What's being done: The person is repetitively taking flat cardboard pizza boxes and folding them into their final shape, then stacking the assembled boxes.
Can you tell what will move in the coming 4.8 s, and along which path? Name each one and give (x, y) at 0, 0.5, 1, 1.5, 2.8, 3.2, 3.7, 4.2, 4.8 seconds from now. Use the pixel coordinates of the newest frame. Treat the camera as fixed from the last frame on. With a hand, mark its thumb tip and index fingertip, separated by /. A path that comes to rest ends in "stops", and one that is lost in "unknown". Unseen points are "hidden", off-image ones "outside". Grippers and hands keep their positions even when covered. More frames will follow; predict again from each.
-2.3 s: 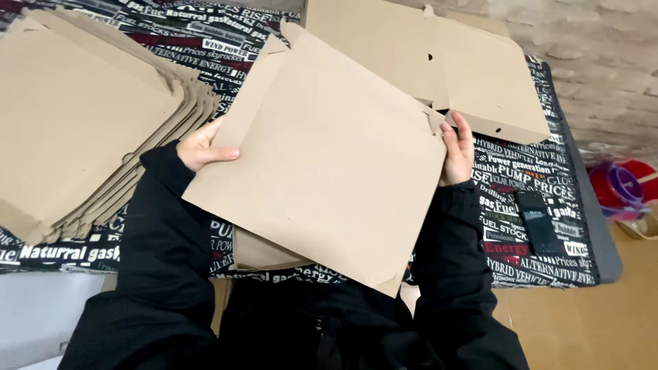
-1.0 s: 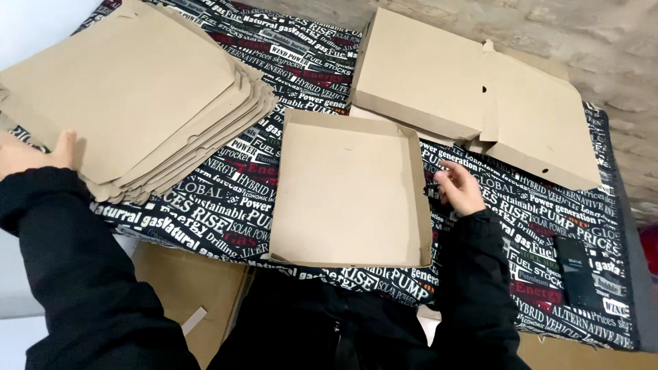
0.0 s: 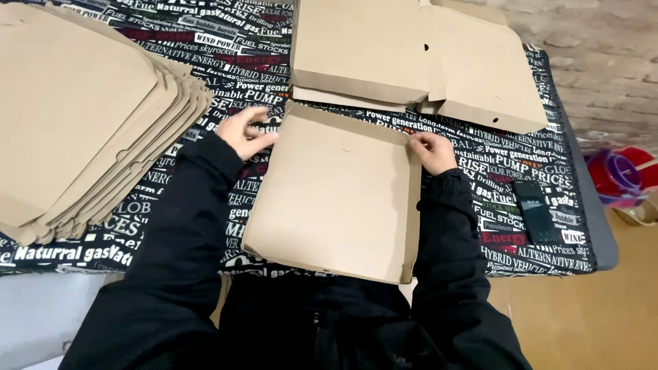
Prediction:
brown cardboard pizza box half: (335, 193) (342, 151) (336, 106) (306, 70) (316, 73) (325, 83) (331, 80) (329, 77) (321, 71)
left hand: (275, 134)/(267, 111) (274, 155)/(278, 136) (268, 137)/(263, 121) (243, 116)/(239, 102) (246, 116)/(243, 93) (246, 114)/(246, 96) (274, 163)/(253, 95) (273, 157)/(249, 93) (264, 132)/(246, 109)
right hand: (411, 141)/(410, 133) (444, 121)/(437, 123) (441, 123)/(442, 115) (402, 134)/(395, 128) (396, 139)/(391, 136) (397, 145)/(395, 126) (408, 131)/(404, 126) (408, 130)/(405, 125) (413, 123)/(413, 112)

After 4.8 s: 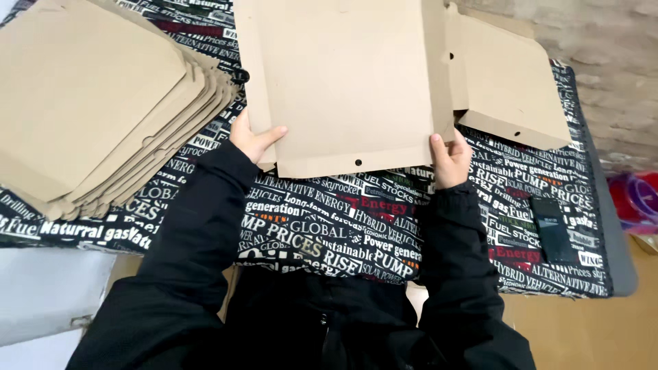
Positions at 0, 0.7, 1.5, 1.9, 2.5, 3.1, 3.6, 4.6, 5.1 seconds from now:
brown cardboard pizza box half: (347, 74) (55, 99) (55, 106) (31, 105) (31, 96) (27, 93) (37, 98) (88, 97) (88, 97)
stack of flat cardboard box blanks: (108, 115) (108, 115) (108, 115) (108, 115) (85, 113) (80, 111) (67, 112) (107, 113) (107, 113)
brown cardboard pizza box half: (381, 47) (381, 47) (381, 47) (381, 47) (381, 47) (381, 47) (381, 47) (388, 41) (357, 89)
left hand: (286, 130)/(270, 106) (19, 148)/outside (35, 166)/outside (141, 121)/(107, 89) (153, 101)/(152, 103) (158, 96)/(163, 100) (249, 89)/(229, 68) (331, 72)/(336, 50) (294, 142)/(295, 107)
right hand: (435, 131)/(436, 121) (415, 141)/(414, 130) (409, 148)/(406, 137) (408, 149)/(405, 136) (408, 149)/(406, 135) (406, 149)/(403, 137) (406, 149)/(405, 136) (419, 141)/(420, 130) (434, 133)/(433, 125)

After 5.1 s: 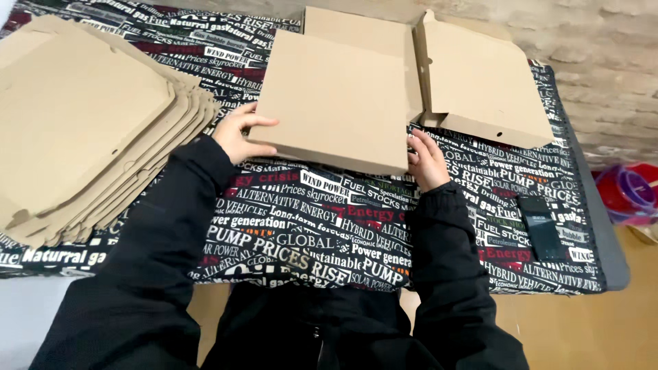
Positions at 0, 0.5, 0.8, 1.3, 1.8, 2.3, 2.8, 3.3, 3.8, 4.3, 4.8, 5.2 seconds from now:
brown cardboard pizza box half: (334, 101) (336, 177) (342, 188) (323, 163) (180, 37) (312, 52) (345, 76) (332, 83) (339, 86) (323, 139) (323, 150) (321, 153)
brown cardboard pizza box half: hidden hidden hidden (339, 231) (333, 201) (329, 216) stops
left hand: (276, 155)/(275, 121) (276, 251)/(276, 215) (278, 249)/(276, 221) (246, 236)/(233, 202) (91, 145)/(85, 119) (185, 109)/(223, 105) (239, 121)/(256, 124) (231, 118)/(252, 143) (251, 123)/(249, 120) (208, 111)/(200, 92) (211, 131)/(208, 122) (208, 124)/(211, 130)
right hand: (415, 139)/(414, 131) (406, 159)/(408, 149) (414, 160)/(416, 157) (408, 159)/(405, 151) (406, 186)/(403, 181) (419, 148)/(419, 130) (410, 156)/(417, 127) (407, 165)/(410, 131) (401, 176)/(415, 124) (414, 158)/(417, 137) (420, 165)/(417, 146) (433, 157)/(429, 138)

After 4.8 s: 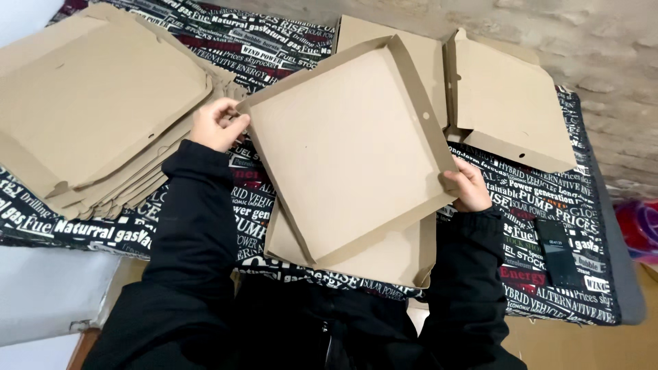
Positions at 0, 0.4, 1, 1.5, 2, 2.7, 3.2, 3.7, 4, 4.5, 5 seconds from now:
brown cardboard pizza box half: (347, 149) (344, 152) (295, 77) (68, 107) (97, 98) stops
brown cardboard pizza box half: (375, 252) (375, 252) (375, 252) (375, 252) (375, 252) (359, 186) (334, 163) (319, 157) (366, 139) (391, 118) (376, 95)
left hand: (245, 118)/(243, 109) (243, 111)/(244, 117) (176, 109)/(173, 87) (34, 191)/outside (53, 181)/(2, 187) (293, 152)/(286, 148) (269, 113)/(277, 102) (244, 102)/(244, 87) (273, 114)/(286, 115) (298, 173)/(309, 120) (283, 147)/(288, 114)
right hand: (444, 171)/(442, 153) (458, 165)/(456, 146) (504, 151)/(478, 140) (474, 150)/(465, 145) (449, 159)/(453, 153) (437, 159)/(435, 150) (427, 172)/(422, 169) (404, 198)/(393, 197) (438, 150)/(437, 143) (461, 147)/(463, 141) (440, 152)/(449, 128)

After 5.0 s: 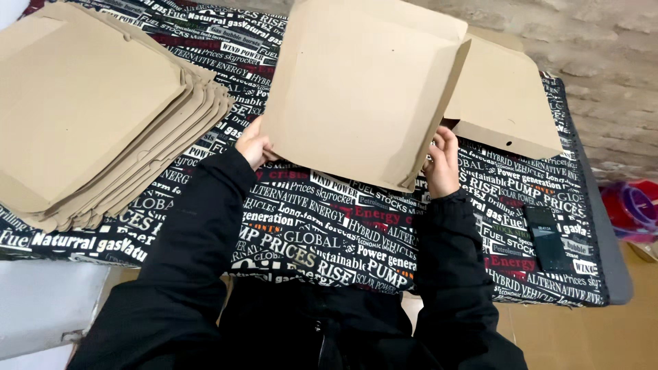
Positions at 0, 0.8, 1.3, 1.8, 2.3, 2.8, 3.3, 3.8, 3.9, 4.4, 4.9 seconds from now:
brown cardboard pizza box half: (362, 92) (347, 70) (346, 68) (127, 53) (0, 124) (202, 87) stops
brown cardboard pizza box half: (502, 95) (502, 95) (502, 95) (502, 95) (502, 95) (502, 95) (497, 89) (507, 86) (509, 86) (508, 89) (512, 75)
brown cardboard pizza box half: hidden hidden hidden hidden hidden hidden hidden hidden hidden (459, 127) (469, 113)
left hand: (270, 148)/(274, 115) (273, 122)/(267, 110) (273, 122)/(269, 113) (104, 115)/(21, 92) (7, 196)/outside (80, 156)/(30, 149) (230, 165)/(220, 154) (229, 167)/(221, 155) (229, 168)/(221, 155) (230, 171)/(225, 158) (232, 173)/(227, 160)
right hand: (429, 148)/(437, 122) (409, 160)/(420, 121) (412, 163)/(441, 115) (410, 160)/(413, 132) (404, 160)/(404, 141) (431, 153)/(435, 143) (518, 127)/(506, 143) (514, 123)/(517, 127) (517, 126)/(519, 129) (514, 121)/(518, 123) (524, 106)/(513, 128)

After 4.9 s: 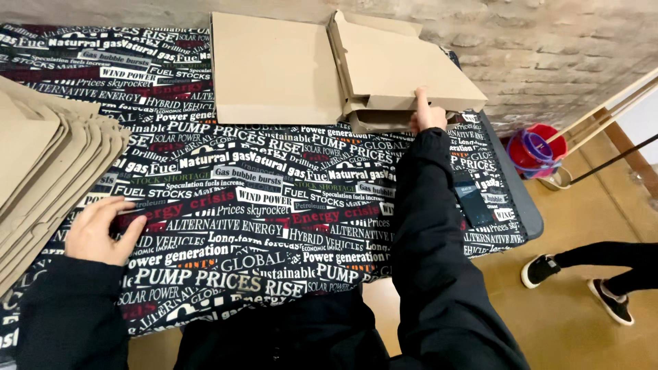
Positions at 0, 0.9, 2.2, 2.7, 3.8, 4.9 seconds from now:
brown cardboard pizza box half: (403, 64) (404, 71) (308, 120) (261, 167) (291, 107) (226, 113)
brown cardboard pizza box half: (375, 105) (383, 109) (277, 201) (243, 251) (255, 240) (255, 240)
left hand: (141, 220)/(131, 206) (142, 225)/(133, 210) (143, 159)/(154, 149) (171, 172)/(171, 160) (213, 225)/(186, 170) (170, 172)/(174, 172)
right hand: (420, 90)/(418, 111) (419, 93)/(420, 102) (376, 136)/(371, 128) (319, 155)/(332, 153) (403, 93)/(414, 67) (324, 150)/(330, 137)

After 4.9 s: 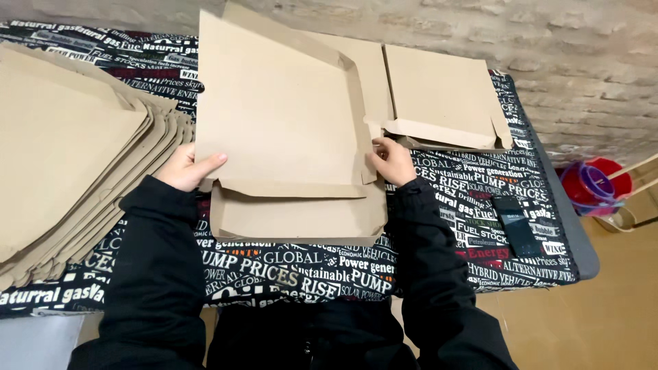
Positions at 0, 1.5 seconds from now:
brown cardboard pizza box half: (283, 108) (288, 197)
left hand: (228, 155)/(232, 156) (206, 165)/(218, 140)
right hand: (366, 153)/(373, 140) (384, 149)/(386, 143)

